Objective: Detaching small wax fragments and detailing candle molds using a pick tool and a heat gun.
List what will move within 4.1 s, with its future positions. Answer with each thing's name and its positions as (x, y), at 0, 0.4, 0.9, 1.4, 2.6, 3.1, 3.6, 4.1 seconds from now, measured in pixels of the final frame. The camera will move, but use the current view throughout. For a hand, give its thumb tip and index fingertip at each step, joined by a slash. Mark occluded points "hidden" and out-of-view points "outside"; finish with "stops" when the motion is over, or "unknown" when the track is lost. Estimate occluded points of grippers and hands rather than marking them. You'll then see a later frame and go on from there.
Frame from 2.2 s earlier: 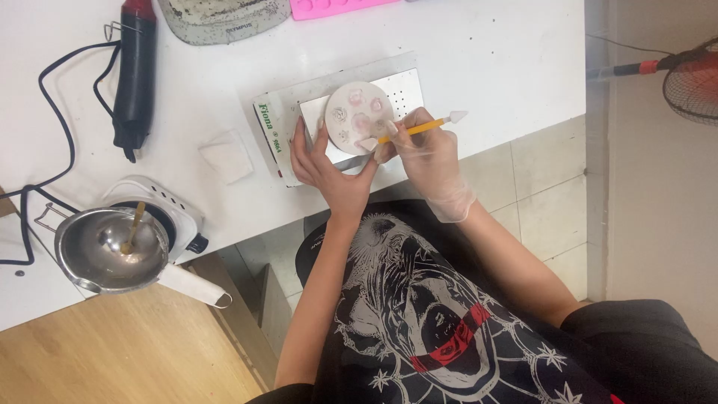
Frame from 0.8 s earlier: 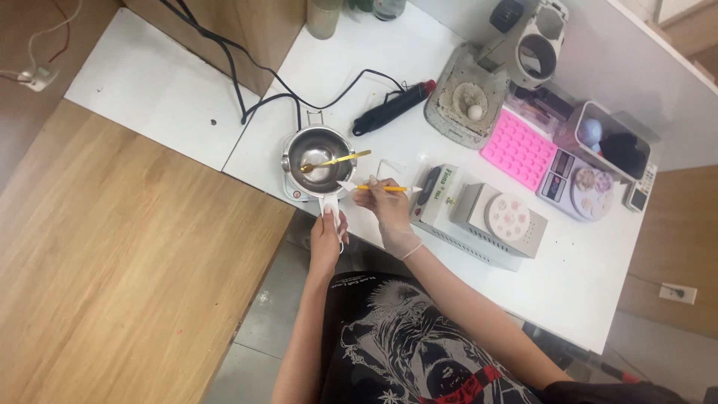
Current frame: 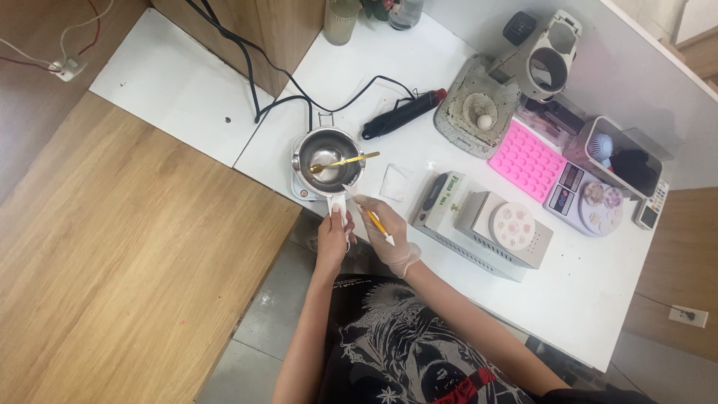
yellow pick tool with white tips: (376, 222) (386, 232) (533, 256) (576, 252) (596, 248) (615, 226) (417, 183) (394, 161)
left hand: (335, 207)/(352, 218) (337, 205)/(354, 218) (332, 213)/(344, 229) (380, 212)/(364, 213) (525, 256)/(544, 193) (409, 207)/(382, 185) (299, 207)/(321, 213) (331, 209)/(337, 200)
right hand: (360, 210)/(360, 202) (369, 218)/(369, 211) (518, 240)/(512, 237) (560, 242)/(553, 249) (592, 235)/(574, 239) (620, 215)/(585, 225) (402, 171)/(397, 171) (381, 149)/(377, 153)

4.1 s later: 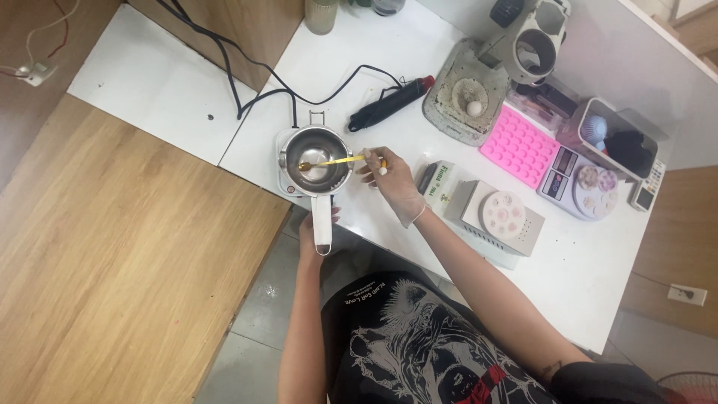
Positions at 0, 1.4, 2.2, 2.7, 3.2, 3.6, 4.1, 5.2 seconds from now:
yellow pick tool with white tips: (381, 164) (548, 198) (586, 245) (582, 246) (579, 247) (575, 242) (584, 242) (572, 235)
steel melting pot with white handle: (316, 162) (421, 199) (494, 233) (498, 237) (494, 237) (489, 234) (495, 233) (477, 223)
small gold spoon: (334, 162) (466, 181) (530, 233) (531, 234) (529, 235) (527, 229) (536, 231) (522, 220)
left hand: (325, 213)/(330, 203) (418, 255)/(417, 266) (482, 295)/(480, 298) (484, 297)/(479, 297) (482, 298)/(477, 301) (479, 295)/(475, 299) (481, 293)/(478, 296) (470, 276)/(468, 290)
right hand: (367, 153)/(365, 156) (541, 183)/(500, 192) (579, 237)/(557, 234) (576, 238)/(555, 233) (573, 239)/(552, 234) (567, 234)/(548, 228) (579, 233)/(555, 232) (563, 224)/(543, 218)

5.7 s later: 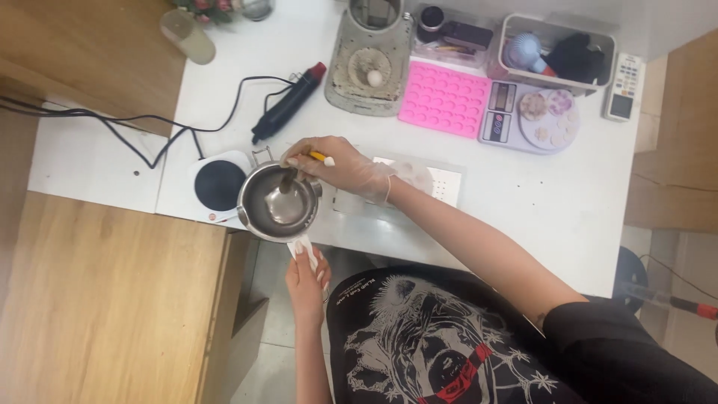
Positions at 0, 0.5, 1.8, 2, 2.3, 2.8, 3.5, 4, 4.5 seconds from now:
yellow pick tool with white tips: (316, 155) (416, 150) (446, 214) (442, 209) (442, 206) (440, 208) (445, 204) (448, 212) (440, 212)
steel melting pot with white handle: (279, 202) (246, 188) (214, 194) stops
small gold spoon: (293, 172) (241, 177) stops
left hand: (300, 248)/(318, 255) (253, 223)/(272, 227) (424, 210)/(397, 159) stops
right hand: (294, 161)/(285, 161) (405, 139)/(394, 132) (430, 206)/(429, 198) (428, 205)/(428, 196) (427, 205)/(432, 198) (426, 208)/(427, 200) (430, 204)/(430, 198) (432, 207)/(435, 202) (428, 207)/(426, 195)

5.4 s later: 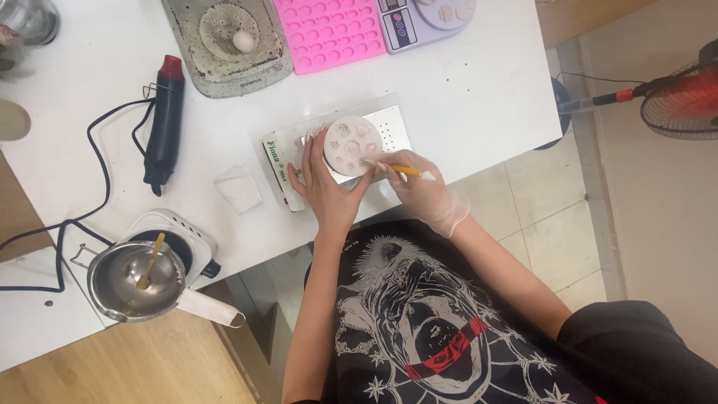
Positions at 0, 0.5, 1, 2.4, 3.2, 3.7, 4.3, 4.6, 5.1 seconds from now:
yellow pick tool with white tips: (401, 168) (401, 167) (408, 159) (417, 172) (416, 174) (419, 174) (421, 164) (416, 162) (413, 157)
left hand: (375, 170)/(321, 132) (374, 171)/(321, 133) (374, 172)/(322, 132) (380, 169)/(324, 144) stops
right hand: (382, 168)/(380, 159) (381, 165)/(377, 157) (388, 158)/(382, 152) (394, 167)/(389, 157) (394, 169)/(389, 160) (395, 167)/(391, 159) (398, 163)/(392, 154) stops

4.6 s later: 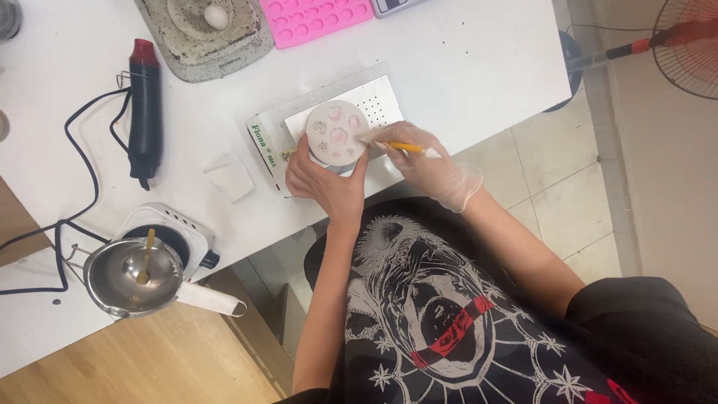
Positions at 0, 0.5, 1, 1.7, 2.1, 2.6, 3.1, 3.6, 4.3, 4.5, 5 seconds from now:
yellow pick tool with white tips: (403, 146) (399, 140) (395, 143) (401, 141) (409, 135) (376, 144) (234, 222) (197, 238) (196, 270) (206, 302) (246, 278)
left hand: (367, 151)/(304, 137) (366, 152)/(303, 137) (366, 153)/(304, 135) (367, 150)/(303, 134) (367, 153)/(303, 135) (347, 189)/(292, 174) (198, 311)/(208, 289) (193, 284)/(221, 272) (194, 282)/(220, 272) (193, 284)/(220, 274) (194, 287)/(221, 278)
right hand: (381, 146)/(373, 139) (380, 144)/(374, 138) (375, 148)/(368, 140) (377, 145)/(371, 138) (385, 139)/(381, 133) (362, 137)/(360, 149) (217, 224)/(226, 231) (177, 244)/(192, 245) (180, 279)/(173, 270) (193, 304)/(167, 305) (224, 282)/(210, 279)

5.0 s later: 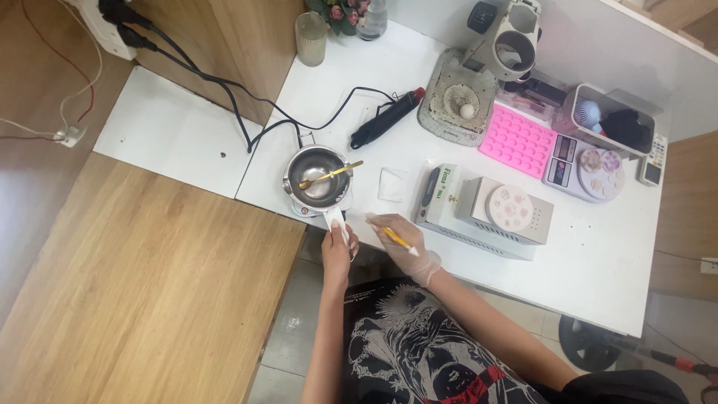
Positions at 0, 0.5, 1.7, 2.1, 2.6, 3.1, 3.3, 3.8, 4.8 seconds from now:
yellow pick tool with white tips: (393, 236) (563, 232) (551, 227) (553, 229) (551, 230) (547, 222) (549, 214) (566, 201) (373, 202)
left hand: (333, 221)/(351, 231) (327, 224)/(332, 231) (508, 228)/(492, 179) (510, 227)/(491, 178) (509, 226)/(489, 180) (508, 227)/(490, 180) (508, 226)/(488, 180) (506, 231)/(484, 188) (322, 225)/(342, 235)
right hand: (375, 227)/(372, 218) (542, 220)/(537, 217) (539, 222)/(530, 221) (538, 224)/(530, 223) (536, 223)/(529, 220) (533, 219)/(525, 221) (537, 210)/(524, 214) (562, 191)/(540, 195) (361, 199)/(365, 200)

